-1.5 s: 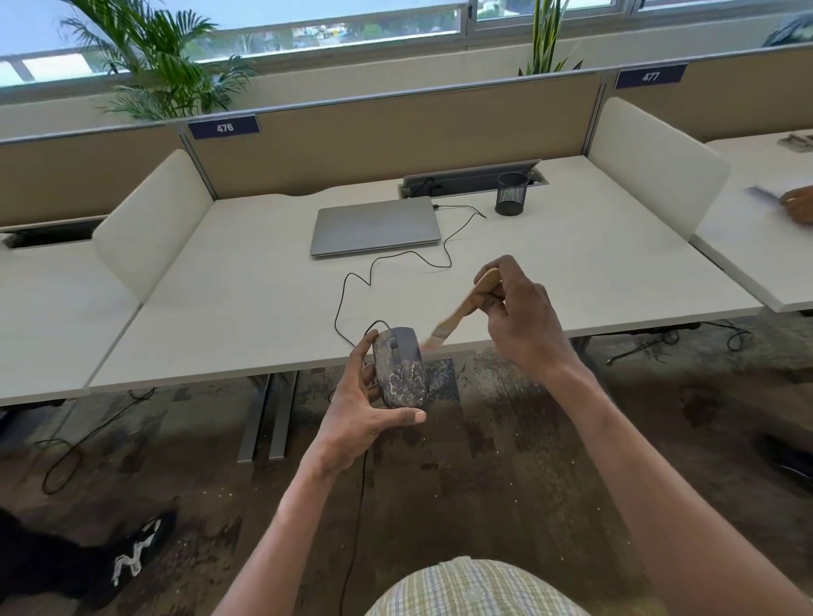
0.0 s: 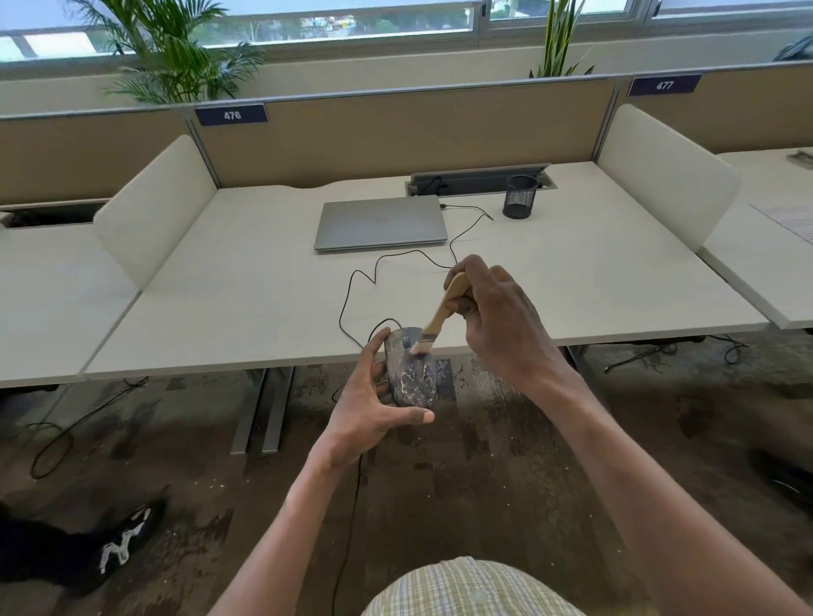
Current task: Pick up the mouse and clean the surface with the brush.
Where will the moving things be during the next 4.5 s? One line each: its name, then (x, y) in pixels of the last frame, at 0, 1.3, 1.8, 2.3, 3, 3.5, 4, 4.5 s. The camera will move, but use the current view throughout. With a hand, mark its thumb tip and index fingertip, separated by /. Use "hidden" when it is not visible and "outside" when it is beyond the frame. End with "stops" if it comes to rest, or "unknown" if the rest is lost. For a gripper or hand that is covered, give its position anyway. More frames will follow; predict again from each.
small wooden-handled brush: (440, 315) (436, 326) (445, 328) (454, 321) (469, 324) (471, 321) (472, 323) (475, 314)
left hand: (444, 420)/(396, 327) (434, 419)/(386, 327) (428, 419)/(383, 327) stops
right hand: (466, 305)/(450, 284) (460, 319)/(451, 296) (466, 320)/(462, 301) (477, 314)/(471, 295) (494, 318)/(492, 301) (495, 314)/(499, 306) (494, 318)/(498, 312) (498, 308)/(501, 303)

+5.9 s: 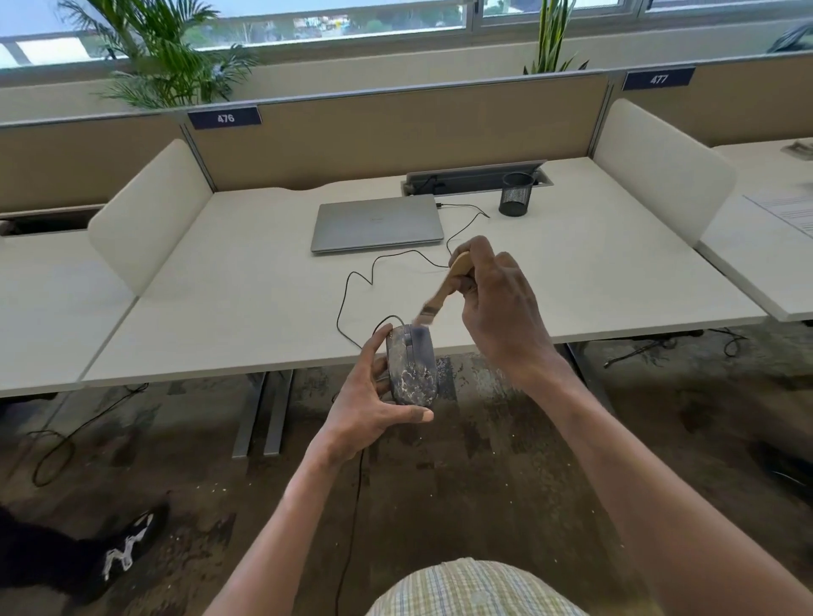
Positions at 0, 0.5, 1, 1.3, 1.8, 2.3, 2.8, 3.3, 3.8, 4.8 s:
dark gray wired mouse: (412, 366) (413, 370) (413, 374) (421, 388) (418, 398) (420, 402) (424, 400) (420, 398) (423, 391) (420, 376)
small wooden-handled brush: (442, 291) (438, 275) (446, 289) (449, 307) (451, 320) (448, 331) (453, 325) (456, 340) (461, 344) (454, 346)
left hand: (443, 419)/(399, 323) (441, 426)/(398, 326) (438, 430)/(399, 332) (444, 445)/(406, 345) (440, 456)/(404, 358) (441, 460)/(406, 362) (445, 459)/(409, 361) (443, 453)/(406, 358) (443, 444)/(408, 349) (446, 424)/(404, 338)
right hand: (465, 284)/(457, 260) (453, 257)/(458, 240) (465, 269)/(473, 259) (466, 289)/(476, 279) (465, 304)/(478, 291) (464, 317)/(473, 306) (469, 311)/(481, 302) (470, 326)/(485, 316) (472, 325)/(489, 315) (463, 333)/(482, 323)

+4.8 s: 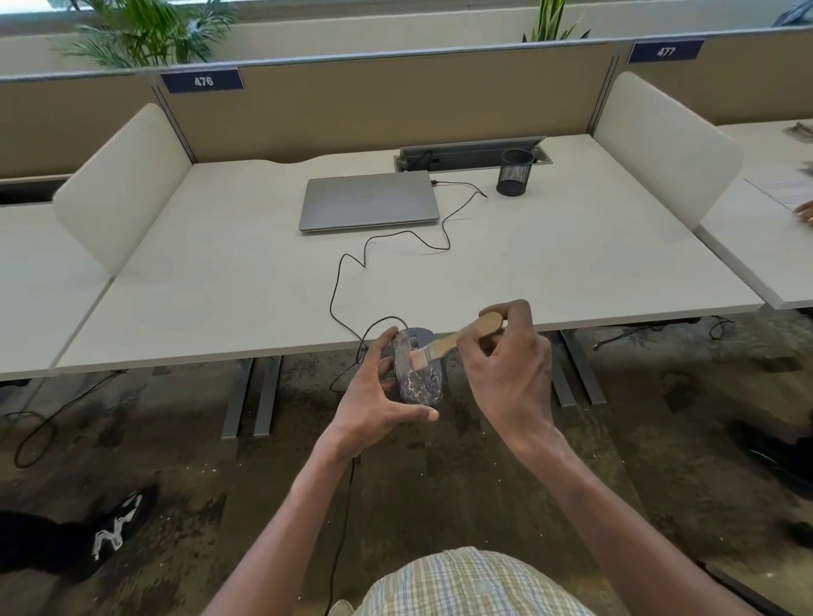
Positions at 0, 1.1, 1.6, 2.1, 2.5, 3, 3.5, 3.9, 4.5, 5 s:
dark gray wired mouse: (418, 368) (415, 364) (409, 364) (405, 365) (399, 359) (406, 364) (406, 363) (407, 367) (405, 372) (400, 368)
small wooden-handled brush: (456, 339) (453, 321) (438, 344) (457, 352) (464, 348) (467, 302) (482, 324) (463, 332) (449, 341) (452, 343)
left hand: (446, 419)/(401, 327) (441, 418)/(400, 322) (439, 419)/(394, 321) (438, 421)/(391, 322) (424, 417)/(383, 322) (433, 422)/(394, 322) (432, 421)/(394, 323) (433, 426)/(395, 325) (433, 431)/(391, 327) (431, 426)/(387, 327)
right hand: (465, 325)/(486, 315) (462, 317)/(476, 302) (463, 343)/(453, 329) (487, 359)/(473, 337) (495, 351)/(488, 333) (503, 295)/(489, 280) (514, 320)/(509, 306) (492, 325)/(484, 309) (476, 342)/(465, 321) (489, 345)/(473, 323)

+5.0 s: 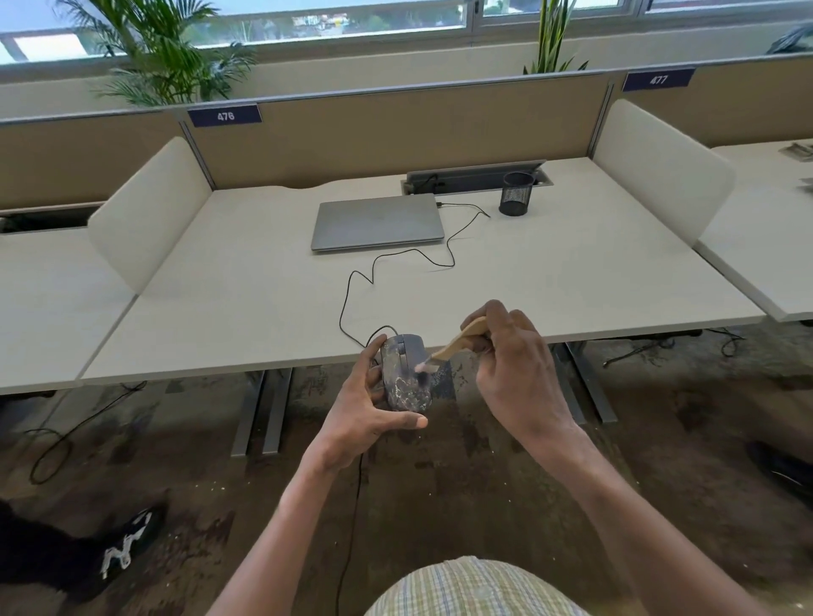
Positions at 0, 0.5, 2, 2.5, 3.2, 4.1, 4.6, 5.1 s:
dark gray wired mouse: (405, 373) (401, 368) (401, 360) (407, 367) (409, 358) stops
small wooden-handled brush: (452, 347) (463, 353) (472, 358) (450, 364) (450, 344) (458, 366) (470, 378) (478, 378)
left hand: (434, 427)/(393, 335) (428, 420)/(389, 331) (425, 410)/(385, 329) stops
right hand: (487, 348)/(471, 327) (498, 359)/(483, 335) (499, 369)/(496, 348) (470, 374)/(464, 352) (471, 359)/(466, 332) (475, 380)/(482, 358) (483, 386)/(491, 368) (492, 385)/(502, 371)

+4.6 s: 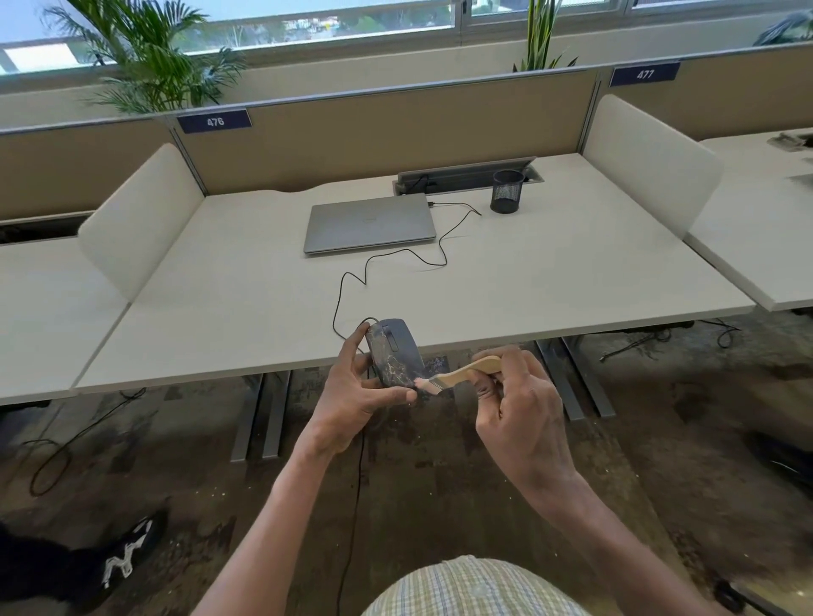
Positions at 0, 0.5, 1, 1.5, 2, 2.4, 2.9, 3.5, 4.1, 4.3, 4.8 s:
dark gray wired mouse: (395, 354) (396, 359) (398, 355) (403, 355) (408, 355) (403, 356) (411, 359) stops
small wooden-handled brush: (459, 375) (466, 374) (470, 374) (452, 336) (464, 329) (464, 374) (456, 332) (489, 352) (470, 317) (474, 338) (466, 338)
left hand: (416, 404)/(375, 323) (419, 408)/(377, 327) (420, 403)/(379, 324) (427, 404)/(386, 322) (433, 405)/(393, 321) (426, 406)/(386, 323) (431, 410)/(396, 325) (430, 405)/(398, 320) (423, 417)/(398, 331) stops
right hand: (471, 382)/(478, 364) (480, 381)/(490, 367) (492, 382)/(490, 367) (481, 338)/(470, 321) (487, 333)/(480, 317) (496, 378)/(478, 362) (477, 333)/(471, 316) (526, 357)/(514, 341) (497, 318)/(495, 307) (511, 345)/(499, 330) (500, 335)/(483, 317)

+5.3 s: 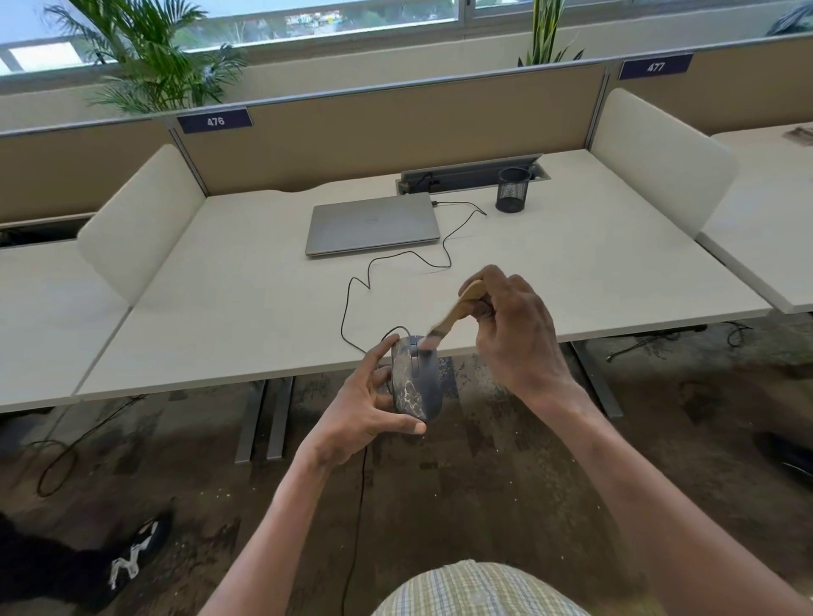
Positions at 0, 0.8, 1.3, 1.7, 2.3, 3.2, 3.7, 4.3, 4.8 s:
dark gray wired mouse: (415, 378) (414, 375) (410, 371) (411, 365) (404, 359) (400, 358) (407, 375) (402, 371) (397, 359)
small wooden-handled brush: (451, 318) (445, 307) (456, 319) (445, 332) (451, 362) (483, 362) (473, 321) (474, 337) (473, 375)
left hand: (428, 431)/(405, 338) (425, 430)/(403, 336) (423, 423)/(397, 332) (427, 416)/(398, 328) (424, 407)/(390, 327) (422, 411)/(389, 324) (413, 432)/(398, 337) (421, 424)/(389, 333) (420, 408)/(383, 324)
right hand: (479, 309)/(466, 291) (473, 300)/(458, 285) (485, 312)/(471, 301) (471, 330)/(456, 314) (478, 371)/(465, 352) (519, 373)/(510, 353) (501, 322)/(501, 308) (501, 335)/(495, 322) (499, 379)/(491, 363)

